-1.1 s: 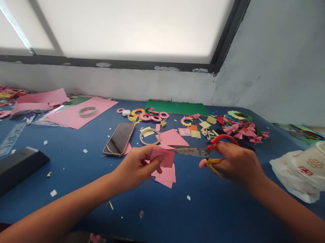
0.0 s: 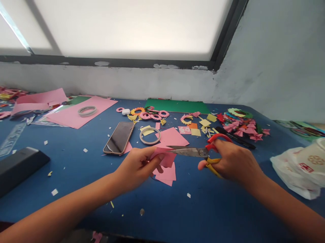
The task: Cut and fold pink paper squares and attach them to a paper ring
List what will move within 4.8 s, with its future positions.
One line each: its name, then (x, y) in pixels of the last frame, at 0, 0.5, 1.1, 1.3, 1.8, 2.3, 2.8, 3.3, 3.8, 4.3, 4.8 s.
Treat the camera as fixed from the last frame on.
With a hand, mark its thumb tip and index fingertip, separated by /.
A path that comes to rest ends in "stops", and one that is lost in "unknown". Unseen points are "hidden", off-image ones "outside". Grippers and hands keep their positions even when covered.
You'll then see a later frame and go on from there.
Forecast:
scissors with red and yellow handles: (203, 153) (203, 153) (204, 154) (204, 154) (203, 155) (203, 156) (201, 157) (201, 158) (203, 153) (205, 145) (200, 145)
small pink paper square: (165, 157) (166, 158) (166, 159) (167, 160) (167, 161) (167, 162) (167, 163) (167, 163) (169, 161) (163, 151) (165, 159)
left hand: (161, 157)/(171, 158) (161, 158)/(173, 159) (161, 159)/(172, 161) (162, 160)/(172, 163) (163, 161)/(172, 164) (163, 162)/(172, 167) (164, 162)/(171, 168) (164, 163)/(170, 167) (165, 161)/(172, 166) (164, 150)/(167, 157) (164, 160)/(163, 166)
right hand: (197, 165)/(212, 149) (197, 164)/(212, 151) (198, 161)/(213, 151) (199, 160)/(213, 151) (200, 159)/(214, 153) (199, 160)/(212, 153) (198, 162)/(212, 156) (197, 164)/(211, 156) (197, 160)/(213, 156) (203, 152)/(211, 148) (203, 151)/(207, 145)

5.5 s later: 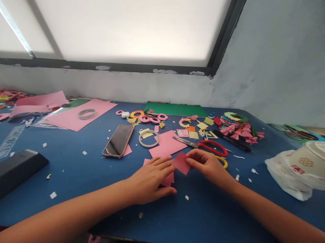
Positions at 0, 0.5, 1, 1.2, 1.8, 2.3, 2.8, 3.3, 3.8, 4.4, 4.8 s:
small pink paper square: (182, 163) (179, 165) (178, 175) (180, 176) (181, 178) (181, 174) (177, 169) stops
left hand: (176, 190)/(179, 171) (166, 182)/(170, 178) (172, 169)/(172, 168) (175, 175)/(177, 173) (173, 178)/(181, 180) (173, 171)/(177, 169) (168, 164)/(171, 166) (167, 167)/(172, 171) (167, 168)/(171, 172) (168, 173)/(172, 174) (169, 173)/(174, 174)
right hand: (183, 161)/(184, 163) (182, 163)/(183, 166) (182, 169)/(182, 173) (184, 172)/(179, 173) (190, 181)/(181, 181) (182, 167)/(177, 164) (183, 166)/(179, 167) (185, 175)/(176, 174) (187, 175)/(179, 175) (189, 176)/(177, 174) (189, 175)/(176, 173)

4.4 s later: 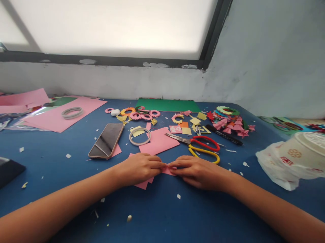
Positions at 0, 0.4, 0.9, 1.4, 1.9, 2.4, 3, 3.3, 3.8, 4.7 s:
small pink paper square: (168, 170) (168, 170) (166, 169) (168, 170) (168, 169) (170, 168) (173, 163) (176, 165) (175, 155) (176, 166)
left hand: (159, 173)/(164, 174) (160, 173)/(165, 173) (157, 174)/(162, 174) (165, 169)/(165, 164) (166, 168)/(166, 167) (168, 169)/(168, 171) (171, 166)/(172, 167) (173, 167)/(172, 170) (170, 154)/(172, 154) (176, 176)/(177, 162)
right hand: (181, 176)/(168, 174) (180, 175)/(167, 173) (176, 175)/(169, 175) (172, 174)/(169, 169) (173, 166)/(174, 170) (174, 167)/(175, 174) (180, 161)/(177, 163) (183, 161)/(180, 164) (178, 156)/(174, 161) (171, 169)/(177, 178)

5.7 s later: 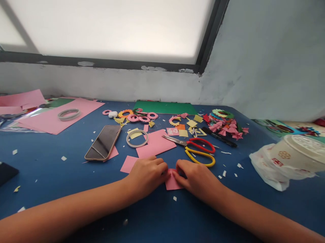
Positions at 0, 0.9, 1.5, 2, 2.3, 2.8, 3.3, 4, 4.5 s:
left hand: (169, 172)/(163, 173) (170, 179)/(170, 179) (169, 181)/(171, 182) (170, 181)/(173, 182) (169, 182)/(173, 181) (174, 198)/(173, 184) (171, 195)/(166, 188) (169, 180)/(170, 179) (170, 186)/(170, 185)
right hand: (175, 172)/(178, 174) (178, 178)/(173, 178) (178, 180)/(173, 179) (178, 180)/(172, 178) (178, 180)/(172, 178) (180, 187)/(182, 192) (177, 188)/(180, 186) (176, 177)/(179, 180) (175, 177)/(179, 180)

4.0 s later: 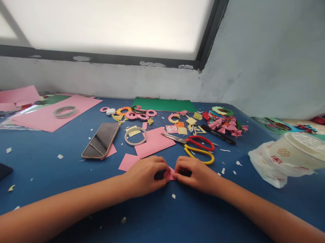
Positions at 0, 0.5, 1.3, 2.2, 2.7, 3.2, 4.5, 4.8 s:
left hand: (167, 178)/(168, 177) (168, 183)/(168, 183) (168, 187)/(169, 183) unknown
right hand: (175, 175)/(178, 178) (173, 175)/(178, 177) (173, 174)/(178, 178) (176, 178)/(178, 175) (178, 184)/(177, 182) (176, 181)/(176, 182) (173, 175)/(179, 174) (178, 175)/(176, 174)

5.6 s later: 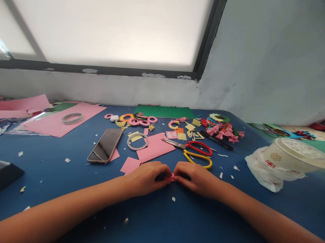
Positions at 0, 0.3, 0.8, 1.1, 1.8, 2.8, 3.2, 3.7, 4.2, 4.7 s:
small pink paper square: (172, 178) (171, 176) (171, 167) (170, 169) (171, 184) stops
left hand: (170, 182)/(170, 179) (170, 179)/(167, 178) (173, 170)/(167, 163) (174, 173)/(171, 170) (166, 184)/(168, 188) (165, 182)/(168, 184) (165, 181)/(167, 183) (158, 188)/(164, 190) (173, 190)/(168, 184) (174, 191)/(167, 185)
right hand: (176, 178)/(175, 179) (174, 177)/(176, 178) (173, 171)/(175, 169) (171, 172)/(170, 175) (178, 188)/(175, 190) (175, 185)/(174, 183) (175, 184)/(174, 185) (183, 188)/(178, 187) (172, 190)/(173, 183) (173, 190)/(177, 186)

